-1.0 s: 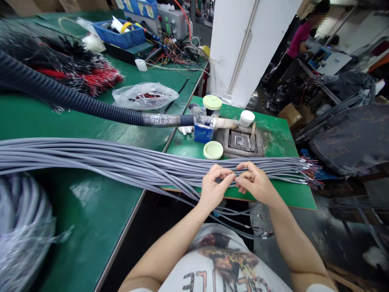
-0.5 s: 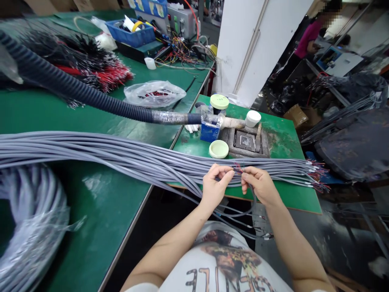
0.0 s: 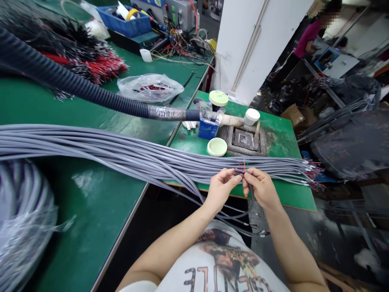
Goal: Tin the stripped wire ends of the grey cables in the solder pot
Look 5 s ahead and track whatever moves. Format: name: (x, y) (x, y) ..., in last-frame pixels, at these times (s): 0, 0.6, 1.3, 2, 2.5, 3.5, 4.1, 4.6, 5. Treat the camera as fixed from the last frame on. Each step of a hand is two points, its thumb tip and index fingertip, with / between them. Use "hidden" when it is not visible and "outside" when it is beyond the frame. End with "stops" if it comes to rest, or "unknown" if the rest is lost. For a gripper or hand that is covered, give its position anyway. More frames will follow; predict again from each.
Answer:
grey cable with stripped ends: (249, 209) (253, 212) (251, 237) (251, 237) (251, 237) hidden hidden hidden hidden
grey cable with stripped ends: hidden hidden hidden (275, 190) (287, 220) (263, 237) (268, 239) (260, 238) (256, 237)
left hand: (241, 177)/(242, 173) (245, 178)/(245, 182) (256, 194)/(257, 184) (274, 189)/(272, 186) (278, 193)/(276, 182) (258, 184)/(254, 183) (254, 188)/(258, 186) (259, 187)/(256, 189) (256, 186)/(253, 188)
right hand: (245, 174)/(244, 179) (249, 179)/(249, 186) unknown

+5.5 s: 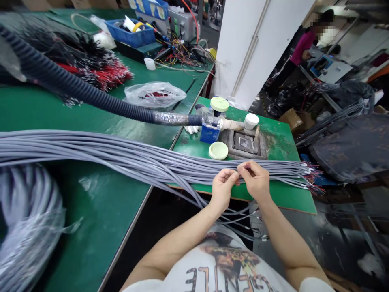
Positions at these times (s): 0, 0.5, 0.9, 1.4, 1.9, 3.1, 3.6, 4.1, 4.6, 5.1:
grey cable with stripped ends: (248, 214) (248, 195) (251, 192) (254, 188) (255, 189) (252, 214) (253, 217) (254, 208) (255, 214) (255, 215)
left hand: (238, 175)/(237, 177) (230, 181)/(233, 180) (230, 181)/(233, 180) (230, 182)/(233, 181) (230, 182)/(233, 181) (247, 176)/(248, 176) (247, 174)/(257, 177) (253, 184)/(256, 186) (251, 188)/(252, 187) (248, 187)/(251, 187)
right hand: (241, 167)/(240, 172) (223, 146)/(226, 149) (232, 141)/(237, 146) (251, 141)/(254, 146) (250, 143)/(253, 147) (248, 174)/(250, 182) (249, 184)/(244, 188) (256, 178)/(255, 177) (281, 167)/(276, 168) (245, 174)/(242, 176)

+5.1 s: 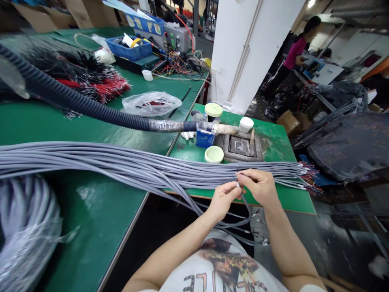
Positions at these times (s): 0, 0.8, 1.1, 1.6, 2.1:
right hand: (238, 176)/(235, 178) (238, 174)/(240, 169) (237, 170)/(238, 174) (252, 160)/(253, 166) (236, 173)/(237, 178)

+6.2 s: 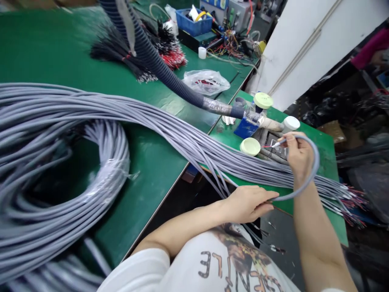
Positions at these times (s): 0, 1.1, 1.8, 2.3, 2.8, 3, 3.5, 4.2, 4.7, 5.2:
grey cable with stripped ends: (301, 189) (283, 180) (294, 169) (292, 164) (312, 228) (308, 251) (292, 259) (283, 233) (282, 228) (278, 219)
left hand: (273, 208)/(284, 196) (268, 197)/(277, 189) (269, 190)/(278, 180) (270, 185)/(278, 172) (278, 180)/(280, 181) (281, 183)/(280, 188) (286, 190)/(275, 195) (288, 196)/(281, 196) (284, 193)/(280, 194) (281, 188)/(276, 185)
right hand: (290, 136)/(285, 136) (264, 133)/(261, 135) (297, 137)/(293, 138) (295, 136)/(291, 139) (310, 183)/(305, 177) (300, 216)/(302, 207) (283, 224)/(288, 216) (281, 201)/(276, 189) (286, 194)/(280, 192) (283, 187)/(281, 191)

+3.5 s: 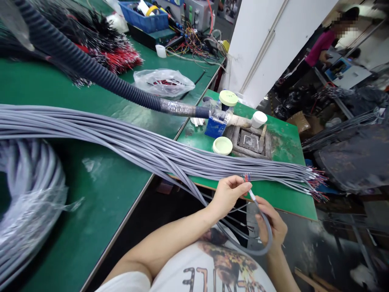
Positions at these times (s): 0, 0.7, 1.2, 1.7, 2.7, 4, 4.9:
grey cable with stripped ends: (263, 251) (254, 227) (254, 222) (250, 213) (266, 196) (261, 184) (292, 218)
left hand: (253, 184)/(245, 190) (256, 189)/(251, 190) (253, 187)/(250, 188) (250, 182)/(246, 180) (244, 184)/(245, 182) (232, 179)/(236, 178) (244, 188)/(247, 186)
right hand: (256, 217)/(259, 208) (252, 195)/(247, 183) (255, 187)/(251, 186) (252, 180)/(252, 185) (263, 153)/(262, 157) (256, 139)/(256, 140) (302, 186)/(304, 170)

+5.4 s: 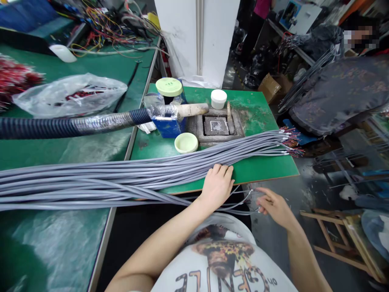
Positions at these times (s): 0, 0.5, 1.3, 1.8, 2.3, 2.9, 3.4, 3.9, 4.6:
grey cable with stripped ends: hidden (229, 197) (274, 188) (247, 218) (247, 224) (247, 223) (248, 226) (248, 226) (233, 221)
left hand: (233, 180)/(233, 168) (234, 175)/(231, 169) (246, 171)/(246, 160) (243, 180)/(241, 187) (235, 173)/(234, 173) (228, 170)/(226, 174) (225, 168)/(227, 167) (230, 175)/(229, 176) (230, 172)/(228, 175)
right hand: (260, 199)/(257, 191) (237, 192)/(232, 190) (305, 169)/(292, 163) (245, 193)/(242, 195) (245, 186)/(240, 193) (243, 184)/(239, 192) (244, 186)/(241, 196) (243, 187)/(240, 197) (235, 174)/(235, 169)

